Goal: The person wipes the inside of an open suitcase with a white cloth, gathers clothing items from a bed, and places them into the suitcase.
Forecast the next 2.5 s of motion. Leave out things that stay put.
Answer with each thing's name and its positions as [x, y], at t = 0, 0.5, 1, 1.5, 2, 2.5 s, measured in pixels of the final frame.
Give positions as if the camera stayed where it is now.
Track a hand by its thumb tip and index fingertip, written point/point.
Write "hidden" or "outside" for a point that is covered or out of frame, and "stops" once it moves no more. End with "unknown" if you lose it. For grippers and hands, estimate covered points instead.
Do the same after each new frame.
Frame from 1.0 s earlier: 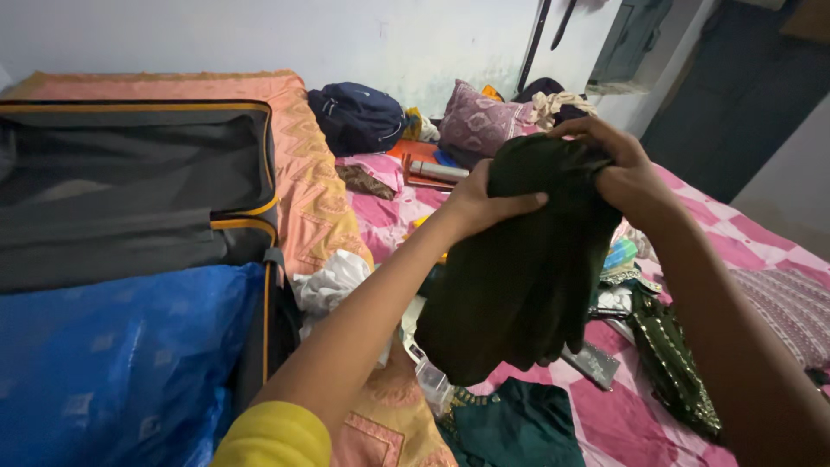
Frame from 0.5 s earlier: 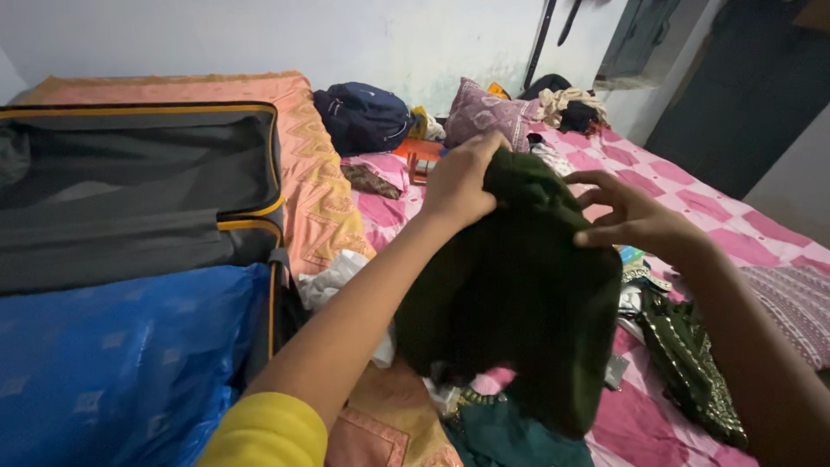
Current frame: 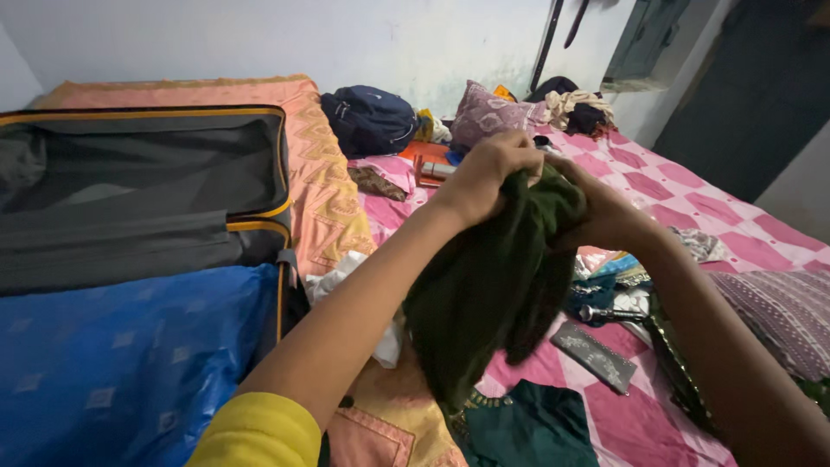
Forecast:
dark olive green garment: [499, 272] [537, 300] [526, 279] [510, 232] [513, 231] [483, 224]
left hand: [518, 185]/[527, 176] [479, 179]/[493, 173] [539, 205]/[512, 150] [514, 125]/[488, 101] [506, 112]/[484, 97] [473, 97]/[482, 97]
right hand: [551, 247]/[544, 156] [584, 197]/[584, 181] [560, 177]/[562, 154] [574, 194]/[567, 153] [595, 225]/[539, 247] [516, 286]/[507, 279]

